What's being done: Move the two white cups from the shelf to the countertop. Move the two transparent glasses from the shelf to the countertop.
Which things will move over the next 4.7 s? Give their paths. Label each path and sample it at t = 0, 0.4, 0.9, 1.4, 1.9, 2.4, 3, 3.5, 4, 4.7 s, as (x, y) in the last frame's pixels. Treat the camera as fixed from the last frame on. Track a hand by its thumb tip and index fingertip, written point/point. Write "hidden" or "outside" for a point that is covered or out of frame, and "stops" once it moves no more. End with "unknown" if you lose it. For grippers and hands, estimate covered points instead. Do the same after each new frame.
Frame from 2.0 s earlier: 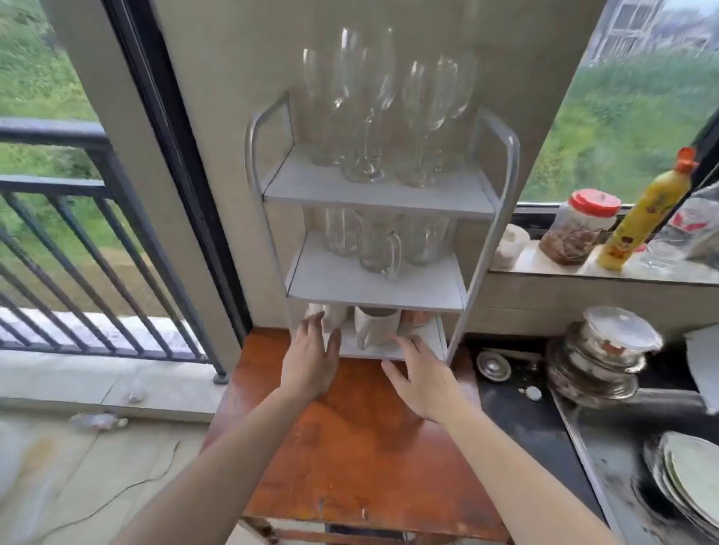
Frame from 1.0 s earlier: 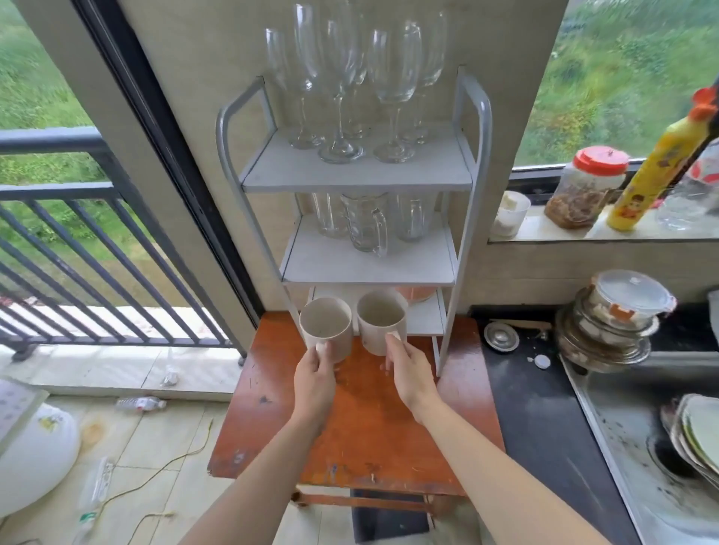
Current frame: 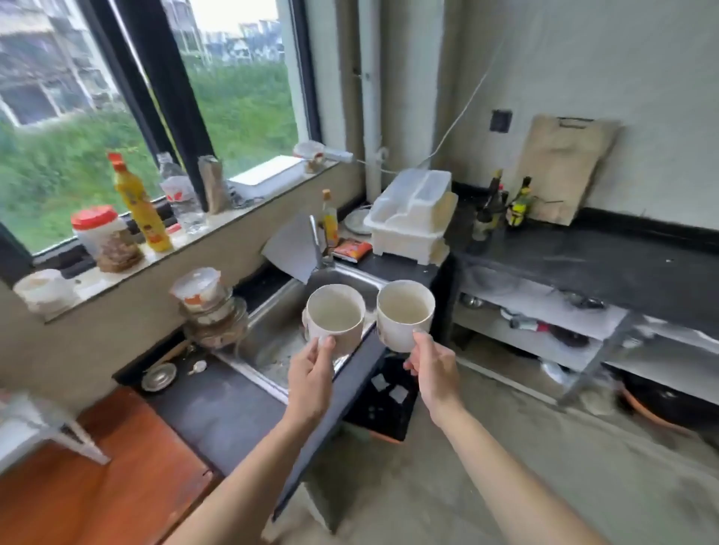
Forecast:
white ceramic mug: (335, 318) (538, 283) (654, 238) outside outside outside outside outside stops
white ceramic mug: (404, 314) (629, 281) outside outside outside outside outside outside outside hidden
left hand: (329, 340)/(339, 359) (539, 290)/(537, 314) (654, 238)/(647, 256) outside outside outside outside outside outside (706, 146)/(676, 140)
right hand: (414, 333)/(421, 368) (627, 299)/(622, 328) outside outside outside outside outside outside outside outside/(718, 132)

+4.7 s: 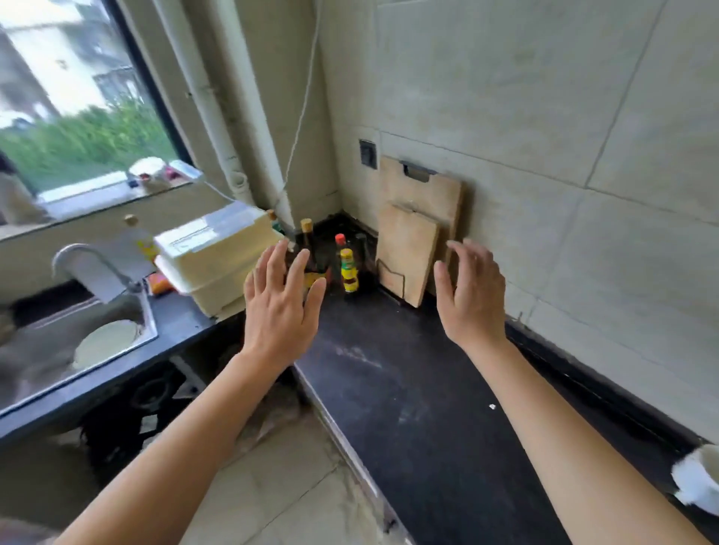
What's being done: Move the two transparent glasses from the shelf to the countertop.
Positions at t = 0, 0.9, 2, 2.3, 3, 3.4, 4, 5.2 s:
left hand: (320, 282)/(305, 258) outside outside outside outside outside outside outside
right hand: (442, 266)/(453, 250) outside outside outside outside outside outside outside

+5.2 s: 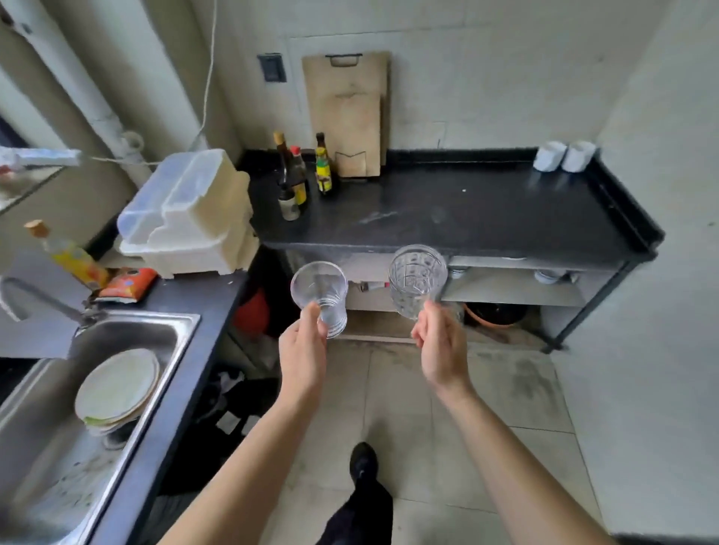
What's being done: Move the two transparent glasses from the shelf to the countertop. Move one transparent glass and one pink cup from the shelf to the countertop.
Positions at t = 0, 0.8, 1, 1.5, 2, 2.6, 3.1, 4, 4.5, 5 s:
smooth clear glass mug: (320, 297) (531, 151) (547, 140) (512, 120) (494, 132) (501, 145) (502, 142) (544, 78) hidden hidden
grid-patterned glass mug: (417, 281) (602, 166) (610, 150) (565, 119) (535, 133) (524, 150) (525, 147) (562, 78) hidden hidden
left hand: (316, 307)/(318, 337) (531, 151)/(524, 172) (542, 141)/(545, 157) (513, 125)/(521, 137) (495, 135)/(501, 141) (502, 145)/(507, 153) (502, 139)/(504, 150) (427, 78)/(397, 65) (230, 242)/(148, 239) outside
right hand: (428, 299)/(423, 336) (603, 179)/(587, 200) (609, 166)/(595, 177) (567, 133)/(559, 139) (538, 143)/(532, 145) (528, 158)/(522, 159) (529, 151)/(525, 158) (442, 78)/(431, 63) (257, 190)/(222, 162) outside

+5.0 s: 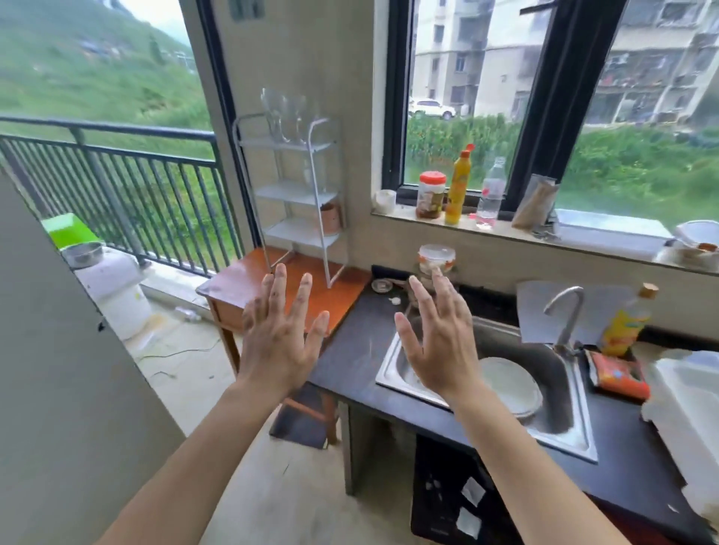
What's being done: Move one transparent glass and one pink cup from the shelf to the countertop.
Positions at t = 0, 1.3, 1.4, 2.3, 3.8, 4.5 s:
ribbed clear glass mug: (313, 175) (313, 175) (313, 175) (313, 175) (290, 255) (403, 422)
pink cup: (328, 217) (328, 217) (328, 217) (316, 227) (307, 277) outside
left hand: (322, 313)/(303, 276) (275, 199)/(275, 185) (279, 200)/(281, 188) (297, 167)/(300, 179) (282, 248)/(279, 271) (396, 428)/(374, 441)
right hand: (400, 315)/(413, 281) (296, 227)/(306, 221) (294, 229)/(305, 222) (311, 227)/(311, 222) (304, 288)/(296, 295) outside

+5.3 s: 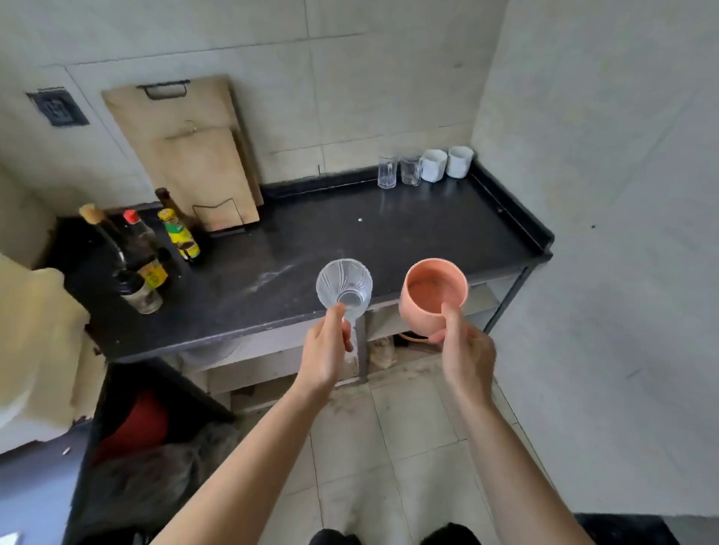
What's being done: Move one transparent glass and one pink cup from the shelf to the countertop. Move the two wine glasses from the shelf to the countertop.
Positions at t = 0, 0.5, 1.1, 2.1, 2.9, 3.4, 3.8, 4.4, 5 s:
ribbed clear glass mug: (345, 289) (438, 183) (423, 173) (451, 172) (450, 180) stops
pink cup: (433, 296) (505, 183) (469, 164) (478, 171) (477, 184) stops
left hand: (342, 306)/(348, 335) (438, 189)/(443, 211) (423, 176)/(431, 190) (452, 172)/(460, 182) (418, 85)/(400, 75) (315, 133)/(265, 124) outside unknown
right hand: (449, 303)/(430, 341) (514, 187)/(498, 214) (478, 168)/(469, 184) (484, 176)/(478, 188) (460, 79)/(463, 70) (333, 111)/(313, 72) (126, 429)/(15, 365) unknown

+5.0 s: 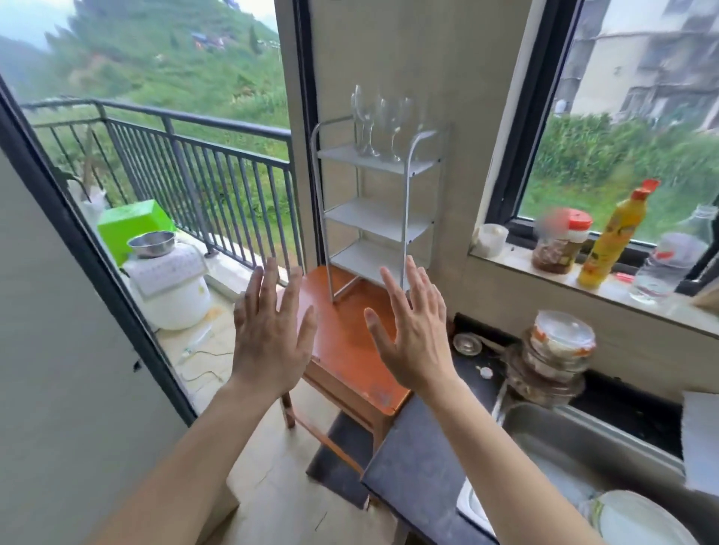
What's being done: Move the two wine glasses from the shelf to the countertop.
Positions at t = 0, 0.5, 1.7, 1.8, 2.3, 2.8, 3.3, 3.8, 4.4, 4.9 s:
large wine glass: (366, 120) (366, 120) (373, 122) (371, 122) (336, 137) (446, 253) outside hidden hidden hidden
wine glass: (391, 128) (391, 128) (401, 128) (401, 127) (398, 128) (494, 295) hidden hidden hidden hidden
left hand: (310, 307)/(295, 270) (307, 188)/(305, 165) (362, 93)/(355, 94) (361, 92)/(353, 93) (327, 93)/(321, 97) (440, 216)/(444, 215) unknown
right hand: (369, 309)/(385, 267) (348, 203)/(363, 175) (378, 116)/(397, 105) (379, 113)/(397, 107) (380, 114)/(394, 90) (482, 280)/(505, 251) unknown

